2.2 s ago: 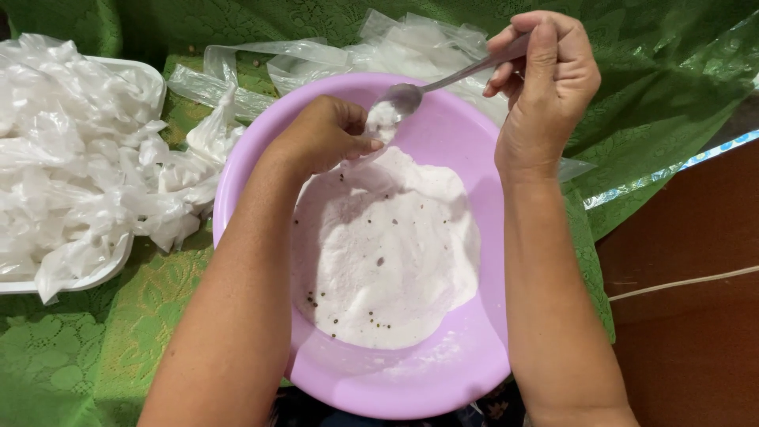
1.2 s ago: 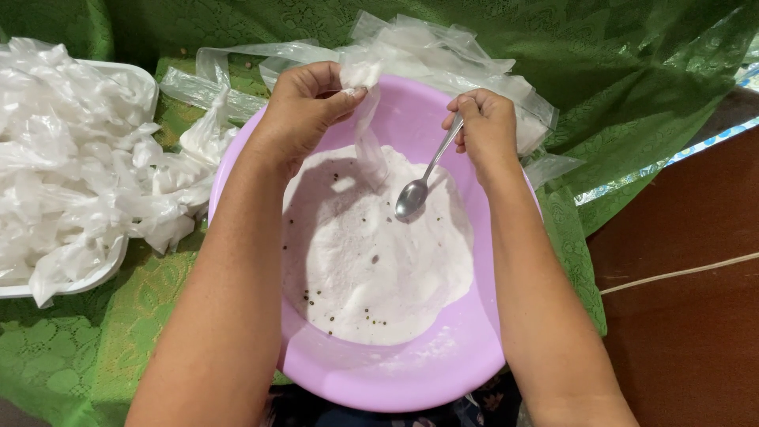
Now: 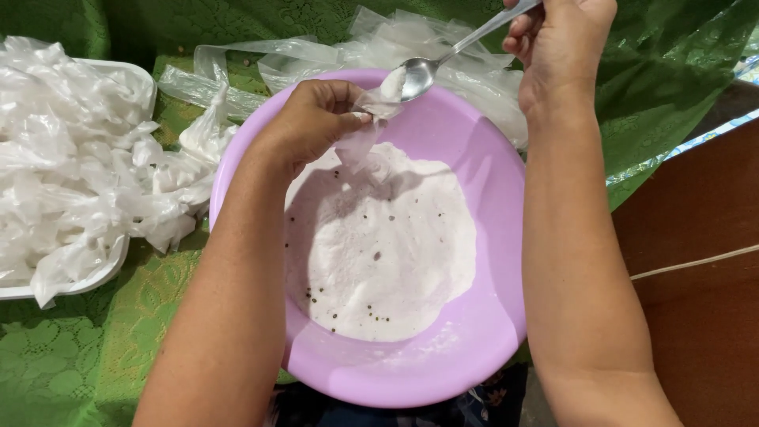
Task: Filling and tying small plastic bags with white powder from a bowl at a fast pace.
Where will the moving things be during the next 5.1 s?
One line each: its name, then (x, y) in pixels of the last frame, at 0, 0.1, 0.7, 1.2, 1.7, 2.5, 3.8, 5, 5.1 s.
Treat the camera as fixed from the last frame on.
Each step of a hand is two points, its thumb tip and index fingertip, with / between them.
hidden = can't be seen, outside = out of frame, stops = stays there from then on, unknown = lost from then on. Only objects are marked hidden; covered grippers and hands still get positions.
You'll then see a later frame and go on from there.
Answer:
metal spoon: (457, 49) (454, 50) (432, 171) (428, 131) (364, 166) (389, 151) (412, 156) (419, 195) (412, 218)
small clear plastic bag: (363, 133) (361, 132) (370, 131) (387, 126) (376, 115) (343, 104) (363, 111) stops
left hand: (373, 123)/(377, 114) (370, 122)/(378, 109) (375, 118)/(375, 121) (394, 140)/(397, 125) (391, 139)/(394, 127) (360, 101)/(343, 109) (375, 94)/(375, 88) (378, 127)/(377, 116) (377, 131)/(377, 121)
right hand: outside outside (398, 103)/(390, 110) (415, 88)/(408, 98) (386, 91)/(387, 72) (418, 83)/(402, 101) (440, 80)/(421, 99) (462, 133)/(442, 149) (447, 173)/(427, 183)

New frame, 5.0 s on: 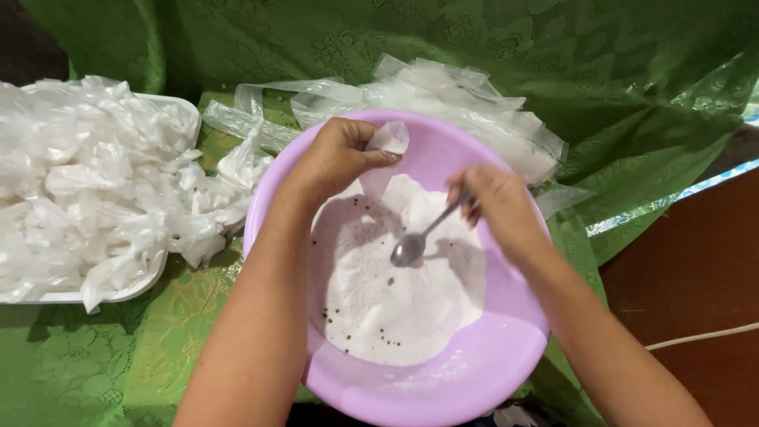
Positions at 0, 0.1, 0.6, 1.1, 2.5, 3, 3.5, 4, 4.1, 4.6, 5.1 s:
metal spoon: (433, 224) (425, 245) (513, 160) (491, 255) (484, 252) (510, 179) (533, 120) (451, 225) (475, 199) (502, 97) (443, 244)
small clear plastic bag: (384, 152) (385, 150) (397, 161) (385, 156) (391, 163) stops
left hand: (397, 162)/(397, 152) (397, 165)/(397, 156) (399, 181)/(373, 178) (403, 152)/(404, 144) (400, 162)/(401, 155) (408, 176)/(408, 166) (409, 168)/(407, 163) (402, 181)/(401, 172) (400, 183)/(401, 172) (407, 176)/(408, 166) (408, 166)/(408, 159)
right hand: (473, 170)/(455, 183) (459, 205)/(440, 213) (609, 125)/(582, 133) (504, 204)/(493, 220) (498, 197)/(492, 215) (573, 114)/(557, 133) (603, 45)/(573, 74) (485, 167)/(473, 182) (524, 139)/(508, 153) (579, 20)/(547, 55) (462, 195)/(454, 211)

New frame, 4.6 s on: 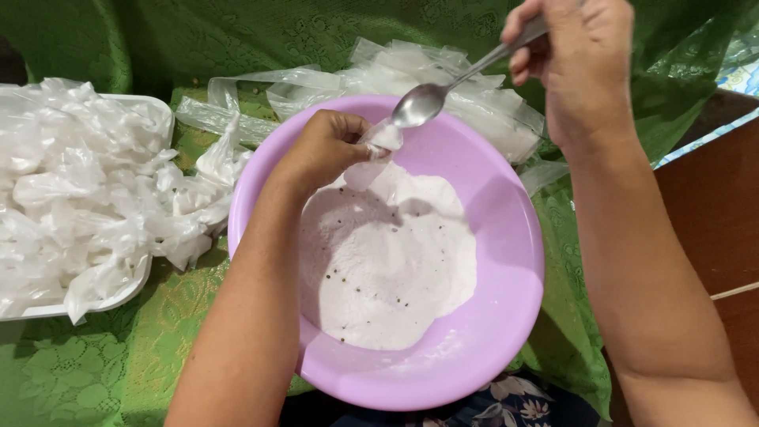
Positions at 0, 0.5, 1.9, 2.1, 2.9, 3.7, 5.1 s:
metal spoon: (474, 69) (430, 224) (429, 208) stops
small clear plastic bag: (375, 152) (372, 152) hidden (414, 148) (447, 140) (463, 78) (397, 143)
left hand: (388, 158)/(389, 148) (389, 147)/(389, 141) (373, 100)/(378, 104) (350, 134)/(361, 128) (376, 142)/(380, 128) (377, 150)/(375, 135) (366, 147)/(364, 139)
right hand: outside/(518, 23) (445, 174)/(439, 191) unknown

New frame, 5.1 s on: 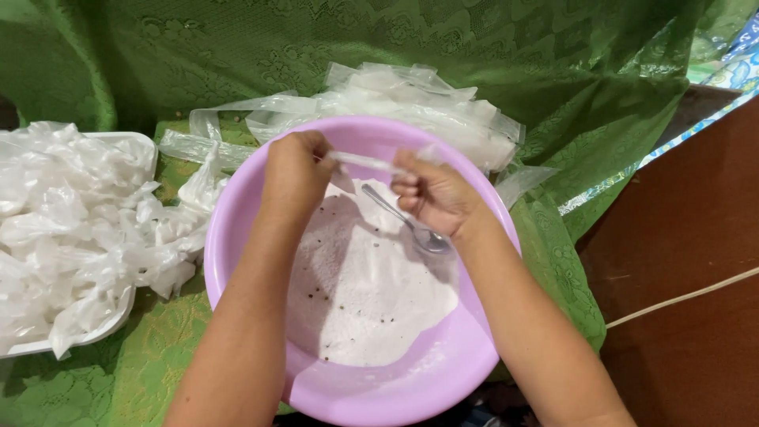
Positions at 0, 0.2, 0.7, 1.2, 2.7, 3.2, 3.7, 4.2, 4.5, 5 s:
small clear plastic bag: hidden hidden hidden hidden hidden (362, 77) (330, 111) (358, 155) (346, 134) (333, 161)
left hand: (337, 168)/(334, 160) (346, 131)/(345, 135) (366, 169)/(368, 164) (362, 162)/(366, 157) (248, 171)/(223, 141) (385, 76)/(375, 70) (307, 119)/(310, 103) (378, 164)/(369, 144) (351, 150)/(341, 143) (339, 167)/(332, 157)
right hand: (397, 151)/(396, 163) (352, 183)/(357, 188) (387, 151)/(390, 148) (367, 174)/(371, 170) (375, 228)/(367, 207) (371, 226)/(361, 206) (376, 181)/(391, 128) (364, 176)/(362, 174) (392, 196)/(388, 191) (395, 191)/(400, 186)

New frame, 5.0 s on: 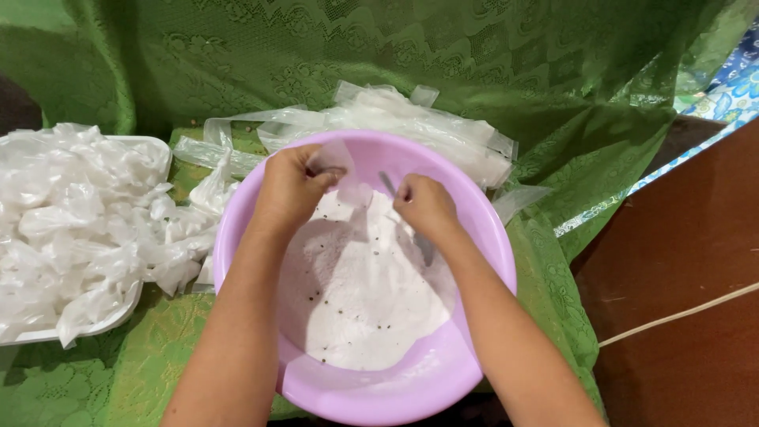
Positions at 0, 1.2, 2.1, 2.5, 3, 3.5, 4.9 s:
metal spoon: (415, 231) (468, 135) (436, 101) (415, 174) (440, 153) (433, 84) (379, 205)
small clear plastic bag: (342, 172) (369, 174) (365, 174) (343, 152) (353, 174) (357, 167) (340, 165)
left hand: (347, 178)/(341, 169) (368, 186)/(348, 186) (380, 187)/(361, 183) (363, 159)/(350, 148) (357, 184)/(354, 170) (365, 175)/(364, 162) (344, 160)/(329, 156)
right hand: (398, 204)/(402, 200) (498, 104)/(488, 107) (468, 56)/(455, 67) (437, 140)/(431, 150) (474, 126)/(463, 127) (473, 38)/(460, 45) (392, 166)/(386, 177)

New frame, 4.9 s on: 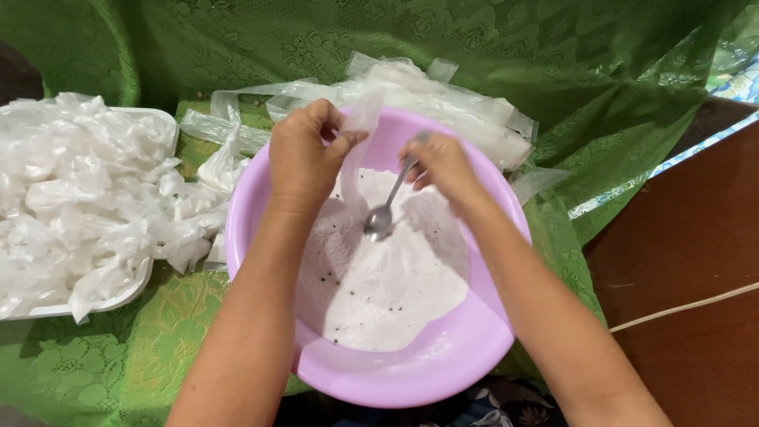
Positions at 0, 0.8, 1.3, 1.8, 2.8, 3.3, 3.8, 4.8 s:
metal spoon: (397, 187) (477, 65) (463, 110) (434, 162) (424, 159) (446, 142) (454, 119) (474, 59)
small clear plastic bag: (356, 145) (369, 160) (360, 148) (357, 155) (358, 147) (360, 152) (357, 155) (365, 160)
left hand: (360, 139)/(344, 134) (377, 167)/(360, 154) (371, 133)/(368, 132) (366, 159)/(362, 145) (366, 131)/(351, 148) (368, 151)/(361, 146) (369, 145)/(363, 143) (374, 157)/(365, 158)
right hand: (409, 146)/(402, 157) (528, 8)/(514, 17) (499, 55)/(486, 68) (464, 119)/(451, 127) (451, 109)/(442, 117) (482, 100)/(468, 110) unknown

